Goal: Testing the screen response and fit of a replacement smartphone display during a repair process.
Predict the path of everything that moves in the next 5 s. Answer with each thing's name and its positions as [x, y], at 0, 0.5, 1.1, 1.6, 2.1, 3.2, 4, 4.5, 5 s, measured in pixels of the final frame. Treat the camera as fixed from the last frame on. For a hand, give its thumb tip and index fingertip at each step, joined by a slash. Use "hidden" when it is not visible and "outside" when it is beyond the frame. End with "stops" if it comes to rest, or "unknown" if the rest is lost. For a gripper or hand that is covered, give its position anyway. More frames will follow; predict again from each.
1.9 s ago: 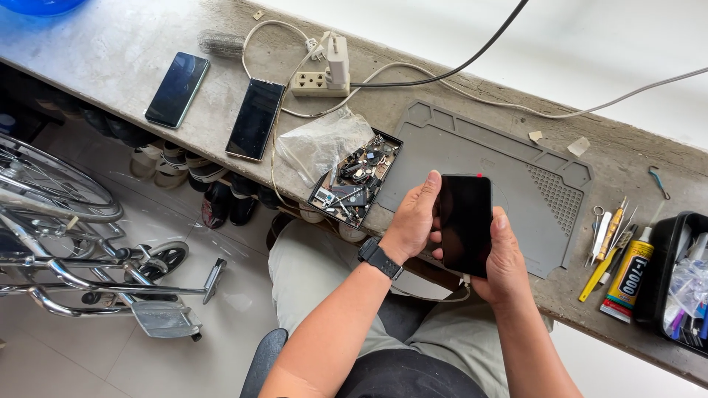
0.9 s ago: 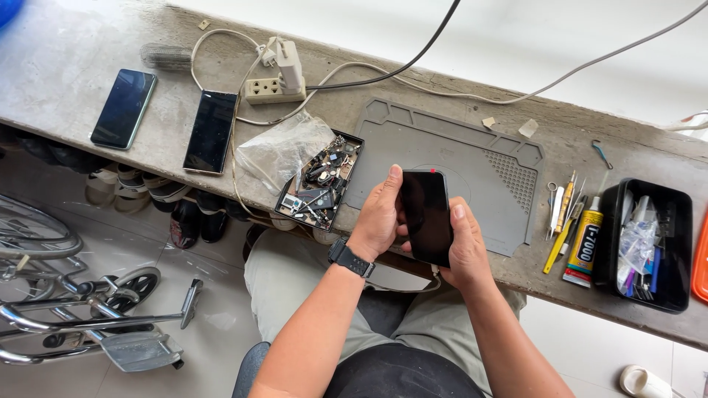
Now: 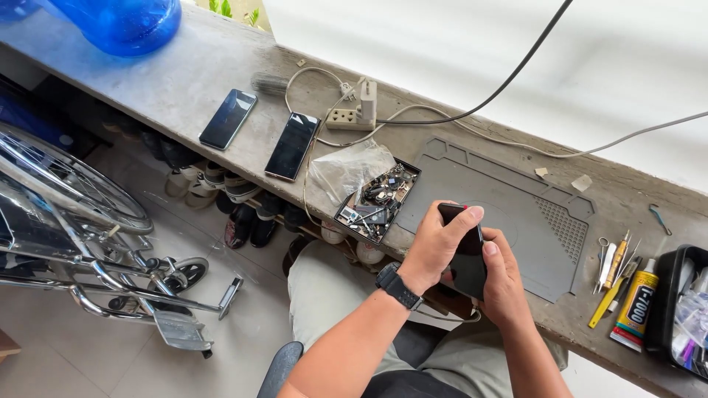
black smartphone with red tab on its screen: [465, 249] [466, 249] [468, 247] [473, 248] [476, 249] [494, 248] [499, 252] stops
left hand: [483, 209]/[464, 217] [487, 209]/[467, 217] [492, 206]/[470, 217] [500, 210]/[479, 219] [502, 207]/[481, 219] [527, 211]/[501, 221] [541, 220]/[512, 226] [542, 217]/[514, 224] [546, 224]/[515, 229]
right hand: [489, 237]/[463, 232] [498, 243]/[475, 237] [494, 242]/[472, 238] [499, 239]/[477, 234] [501, 239]/[479, 235] [520, 236]/[499, 235] [532, 242]/[502, 239] [533, 242]/[505, 239] [539, 249]/[504, 241]

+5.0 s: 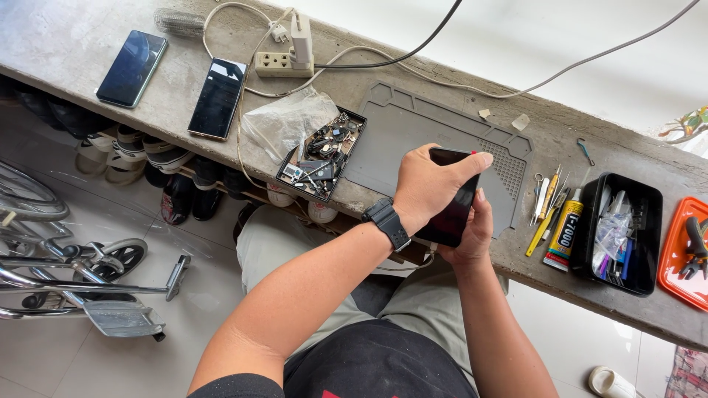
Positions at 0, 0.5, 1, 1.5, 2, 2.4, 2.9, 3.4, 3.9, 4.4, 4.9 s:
black smartphone with red tab on its screen: [448, 198] [439, 188] [432, 211] [396, 258] [417, 219] [418, 210] [418, 200] [421, 203] [419, 205] [412, 202] [390, 188]
left hand: [489, 162]/[460, 171] [483, 161]/[444, 171] [382, 172]/[426, 195] [345, 230]/[403, 235] [374, 180]/[411, 214] [379, 166]/[415, 195] [376, 159]/[420, 171] [390, 168]/[432, 177] [385, 159]/[422, 181] [379, 157]/[413, 173] [357, 144]/[388, 154]
right hand: [483, 190]/[450, 185] [478, 192]/[450, 198] [478, 220]/[448, 216] [434, 291]/[423, 256] [463, 238]/[429, 220] [455, 227]/[436, 217] [468, 222]/[455, 206] [458, 211]/[453, 204] [457, 215]/[452, 208] [451, 210]/[445, 202] [424, 192]/[417, 183]

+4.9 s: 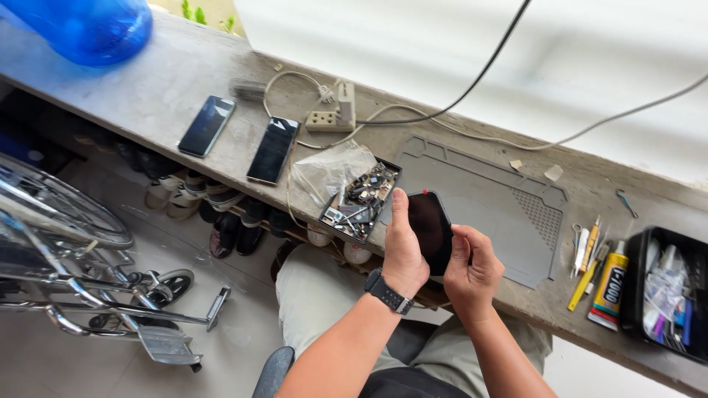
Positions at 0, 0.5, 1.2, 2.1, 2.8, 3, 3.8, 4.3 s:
black smartphone with red tab on its screen: [429, 232] [425, 232] [427, 234] [431, 229] [447, 237] stops
left hand: [399, 191]/[427, 201] [398, 192]/[422, 201] [400, 192]/[426, 200] [404, 187]/[428, 194] [418, 197]/[441, 210] [416, 200]/[440, 213] stops
right hand: [462, 237]/[455, 229] [457, 235]/[449, 228] [457, 232]/[449, 226] [459, 224]/[455, 216] [479, 235]/[472, 225] stops

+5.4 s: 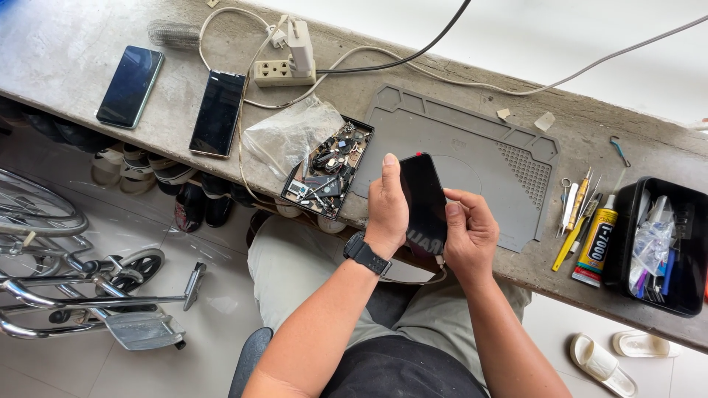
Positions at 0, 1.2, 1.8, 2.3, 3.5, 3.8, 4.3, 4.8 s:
black smartphone with red tab on its screen: [424, 205] [417, 213] [381, 241] [392, 239] [421, 206] stops
left hand: [386, 166]/[414, 176] [380, 162]/[411, 196] [350, 196]/[396, 247] [365, 192]/[407, 250] [397, 155]/[424, 167] [398, 159]/[423, 162] [396, 157]/[419, 161] [392, 156]/[420, 162]
right hand: [456, 204]/[451, 194] [443, 219]/[437, 207] [407, 292]/[408, 273] [421, 293]/[421, 270] [455, 213]/[449, 205] [451, 212]/[445, 206] [449, 211]/[441, 205] [448, 212]/[446, 202]

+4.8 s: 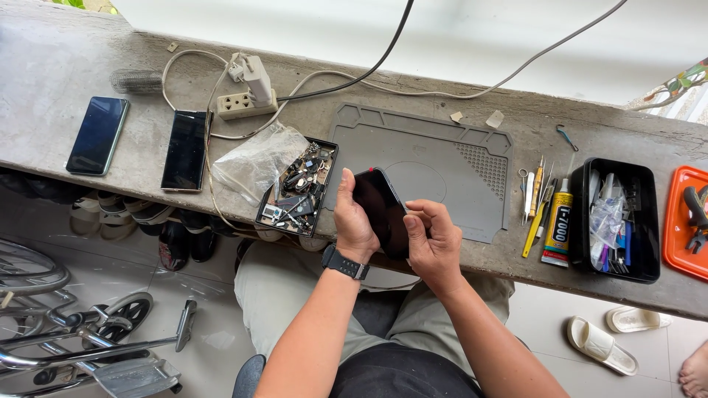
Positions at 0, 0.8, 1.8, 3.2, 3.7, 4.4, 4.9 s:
black smartphone with red tab on its screen: [383, 212] [385, 209] [390, 209] [400, 207] [400, 208] stops
left hand: [352, 170]/[379, 173] [359, 168]/[386, 169] [359, 163]/[384, 166] [364, 166]/[390, 173] [363, 170]/[390, 175] [361, 169]/[390, 169] [377, 168]/[397, 176]
right hand: [411, 216]/[408, 206] [414, 211]/[406, 200] [417, 206]/[410, 196] [428, 197]/[419, 189] [428, 199]/[419, 190] [431, 204]/[422, 190] [440, 232]/[434, 197]

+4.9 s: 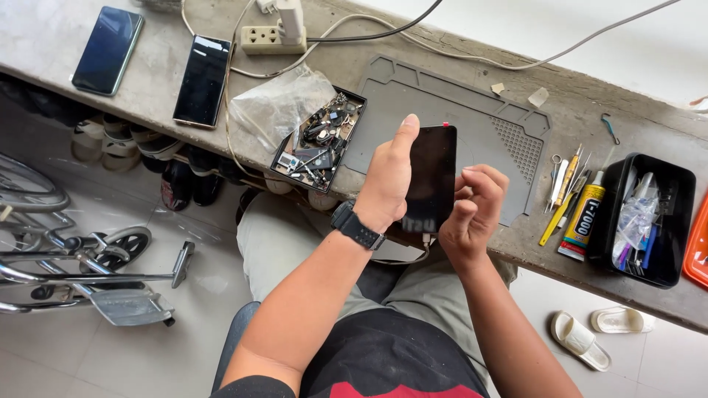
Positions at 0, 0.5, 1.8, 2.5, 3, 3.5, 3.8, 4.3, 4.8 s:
black smartphone with red tab on its screen: [428, 180] [406, 171] [407, 169] [424, 170] [420, 159] [406, 161] [404, 170] [390, 166] [418, 172]
left hand: [408, 130]/[426, 142] [381, 120]/[398, 141] [385, 113]/[399, 141] [408, 114]/[438, 138] [390, 134]/[436, 116] [372, 134]/[420, 118] [373, 137]/[428, 125] [348, 125]/[377, 116] [382, 128]/[402, 118]
right hand: [468, 206]/[466, 169] [418, 239]/[419, 211] [413, 223]/[438, 171] [397, 231]/[457, 166] [392, 218]/[465, 172] [380, 217]/[435, 178] [381, 220]/[429, 193] [420, 205]/[444, 164] [466, 181]/[462, 159]

